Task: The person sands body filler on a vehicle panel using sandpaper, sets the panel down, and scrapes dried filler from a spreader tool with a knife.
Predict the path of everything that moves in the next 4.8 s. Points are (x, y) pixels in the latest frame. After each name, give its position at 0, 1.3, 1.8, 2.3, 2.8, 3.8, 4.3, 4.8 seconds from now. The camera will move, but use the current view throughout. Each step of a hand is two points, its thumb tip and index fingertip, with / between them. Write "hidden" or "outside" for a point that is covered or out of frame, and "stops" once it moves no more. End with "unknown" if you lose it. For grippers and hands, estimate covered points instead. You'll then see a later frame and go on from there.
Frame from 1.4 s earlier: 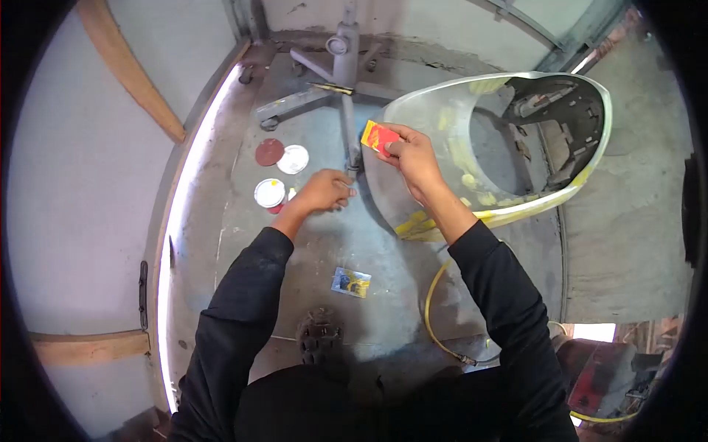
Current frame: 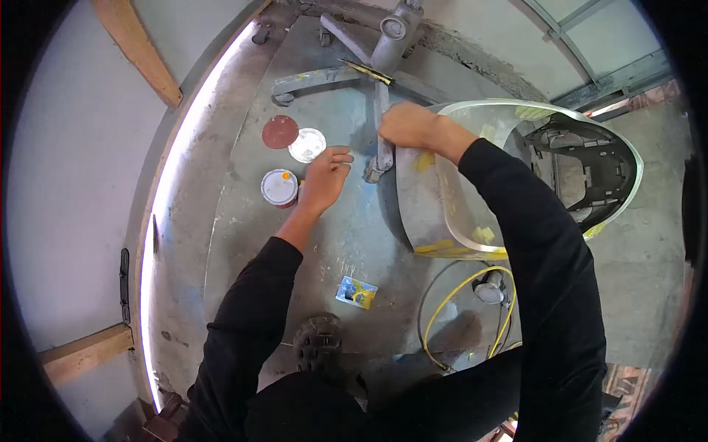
red plastic spreader card: hidden (405, 99) (396, 104) (385, 110) (385, 198) (428, 203) (426, 211) (434, 211)
blue card smeared with yellow filler: (356, 293) (356, 293) (356, 293) (356, 293) (359, 288) (395, 222) (394, 221) (388, 199)
left hand: (345, 167)/(347, 150) (379, 181)/(384, 166) (364, 176)/(370, 161) (352, 197)/(356, 185) (347, 282)/(350, 271) (388, 212)/(392, 216) (385, 209)/(388, 214) (374, 190)/(381, 194)
right hand: (392, 134)/(396, 133) (410, 95)/(410, 91) (377, 102)/(381, 98) (398, 105)/(398, 93) (400, 199)/(392, 176) (441, 220)/(430, 194) (438, 223)/(423, 205) (443, 216)/(431, 194)

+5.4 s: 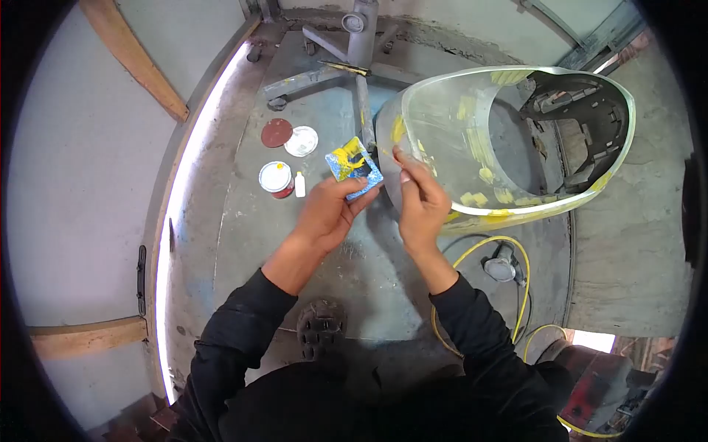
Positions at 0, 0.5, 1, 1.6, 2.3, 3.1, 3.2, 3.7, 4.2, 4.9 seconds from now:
red plastic spreader card: (400, 158) (397, 165) (391, 167) (389, 165) (384, 170) (393, 156) (392, 157) (392, 164) (398, 157) (375, 167)
blue card smeared with yellow filler: (354, 168) (356, 171) (353, 164) (339, 156) (343, 157) (344, 166) (349, 170) (351, 166) (344, 165) (346, 171)
left hand: (363, 177)/(367, 168) (371, 178)/(368, 167) (369, 170)/(365, 161) (355, 162)/(351, 153) (358, 166)/(355, 155) (360, 171)/(354, 163) (362, 174)/(359, 166) (363, 169)/(362, 164) (357, 169)/(356, 163) (364, 168)/(362, 165)
right hand: (406, 174)/(400, 154) (399, 183)/(405, 165) (395, 185)/(398, 167) (398, 175)/(395, 156) (393, 178)/(387, 162) (400, 169)/(401, 153) (399, 171)/(401, 156) (398, 175)/(399, 161) (404, 170)/(403, 156) (388, 186)/(387, 167)

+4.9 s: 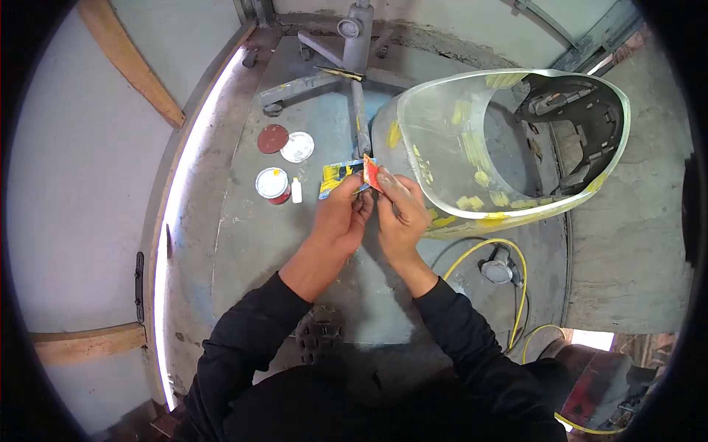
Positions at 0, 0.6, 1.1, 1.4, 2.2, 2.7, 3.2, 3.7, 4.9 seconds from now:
red plastic spreader card: (372, 173) (391, 169) (372, 169) (376, 174) (390, 171) (382, 184) (416, 178) (400, 174) (403, 168)
blue card smeared with yellow filler: (343, 178) (332, 171) (346, 173) (342, 165) (346, 168) (341, 162) (355, 167) stops
left hand: (361, 175)/(359, 171) (347, 168)/(342, 165) (361, 174)/(364, 167) (352, 163)/(351, 160) (362, 169)/(357, 161) (358, 164)/(354, 157) (372, 171)/(367, 164) stops
right hand: (384, 192)/(383, 173) (402, 189)/(402, 166) (383, 197)/(381, 177) (386, 196)/(383, 178) (399, 173)/(403, 157) (391, 184)/(390, 170) (417, 177)/(414, 160) (406, 168)/(405, 152) (413, 165)/(418, 150)

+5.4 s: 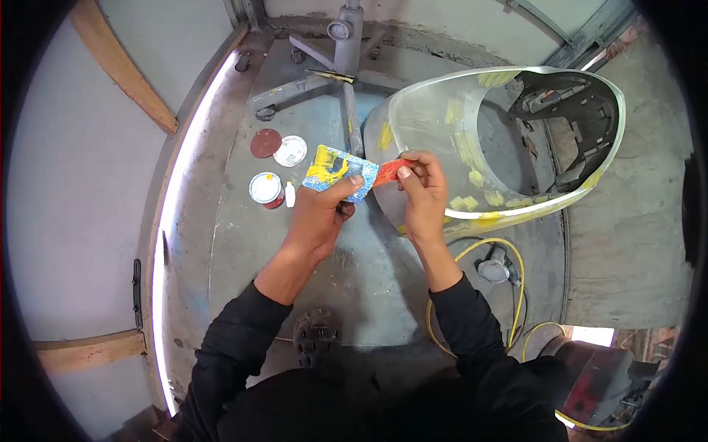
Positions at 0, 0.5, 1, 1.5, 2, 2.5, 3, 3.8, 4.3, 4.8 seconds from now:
red plastic spreader card: (391, 171) (385, 172) (384, 171) (359, 187) (368, 178) (358, 191) (362, 184) (380, 162) (380, 178) (403, 184)
blue card smeared with yellow filler: (340, 173) (327, 170) (330, 177) (317, 165) (325, 176) (320, 172) (325, 174) (325, 183) (340, 171) (351, 173)
left hand: (358, 176)/(354, 170) (344, 173)/(337, 164) (347, 179)/(341, 173) (332, 165)/(325, 155) (342, 176)/(331, 173) (339, 173)/(327, 168) (341, 179)/(334, 178) (335, 190)/(327, 173) (339, 186)/(344, 177) (350, 190)/(354, 178)
right hand: (401, 169)/(404, 154) (397, 174)/(397, 161) (396, 176)/(399, 163) (377, 190)/(372, 182) (376, 195)/(375, 187) (368, 196)/(360, 189) (376, 191)/(372, 182) (395, 173)/(401, 162) (392, 174)/(382, 164) (402, 175)/(387, 160)

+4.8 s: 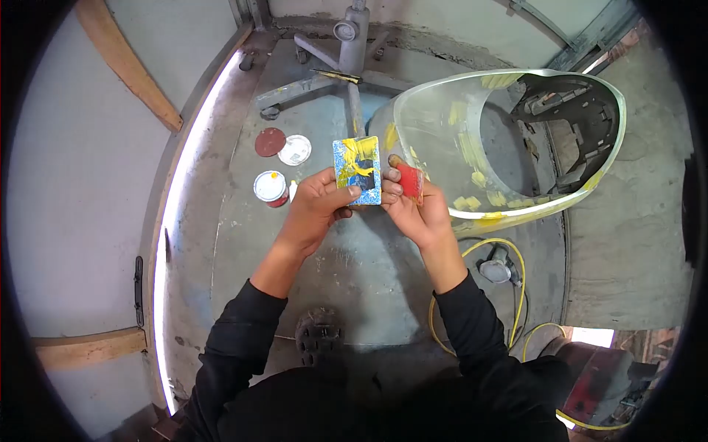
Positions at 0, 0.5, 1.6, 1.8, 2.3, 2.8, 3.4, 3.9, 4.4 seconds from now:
red plastic spreader card: (409, 182) (396, 185) (394, 183) (389, 177) (356, 163) (333, 171) (301, 151) (297, 117) (309, 127)
blue card smeared with yellow filler: (357, 171) (360, 175) (353, 171) (341, 170) (332, 194) (332, 225) stops
filler-stained palette knife: (338, 75) (338, 75) (338, 75) (338, 75) (338, 75) (338, 75) (329, 72) (330, 72) (352, 80)
left hand: (358, 188)/(361, 176) (360, 190)/(363, 178) (351, 187)/(359, 180) (340, 185)/(346, 177) (327, 203)/(319, 192) (325, 193)/(330, 183) (293, 157)/(298, 158) (293, 123)/(298, 124) (304, 139)/(310, 133)
right hand: (409, 174)/(394, 159) (396, 179)/(380, 165) (405, 170)/(399, 159) (404, 170)/(400, 160) (368, 176)/(368, 174) (342, 184)/(342, 184) (337, 94)/(337, 82) (343, 87)/(342, 79) (352, 102)/(353, 85)

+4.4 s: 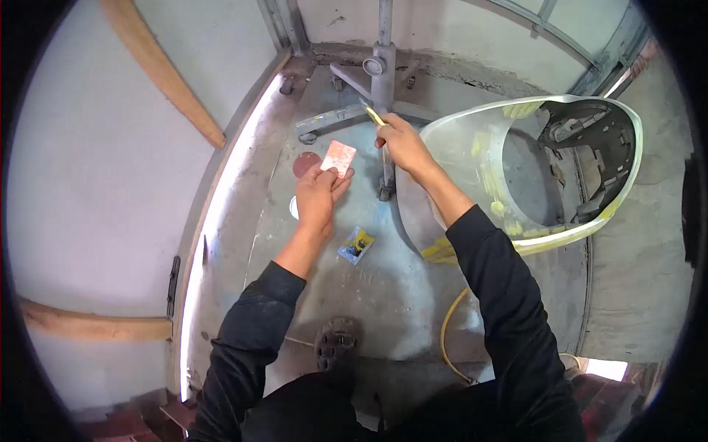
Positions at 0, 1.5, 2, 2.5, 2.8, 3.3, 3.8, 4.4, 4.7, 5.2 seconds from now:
red plastic spreader card: (337, 159) (338, 179) (391, 178) (367, 174) (376, 174) (377, 169) (377, 174) (380, 166) (383, 170) (377, 168)
filler-stained palette knife: (376, 117) (400, 212) (436, 218) (422, 199) (427, 202) (426, 203) (432, 198) (439, 196) (436, 202) (436, 196)
left hand: (332, 170)/(339, 164) (338, 197)/(342, 163) (391, 197)/(393, 169) (380, 179)/(367, 160) (389, 178)/(375, 151) (392, 176)/(384, 151) (394, 167)/(389, 159) (392, 174)/(392, 130) (380, 172)/(396, 125) (387, 165)/(389, 127)
right hand: (376, 137)/(378, 121) (420, 221)/(436, 202) (448, 232)/(458, 200) (436, 217)/(447, 188) (443, 216)/(452, 186) (445, 215)/(454, 190) (449, 210)/(461, 188) stops

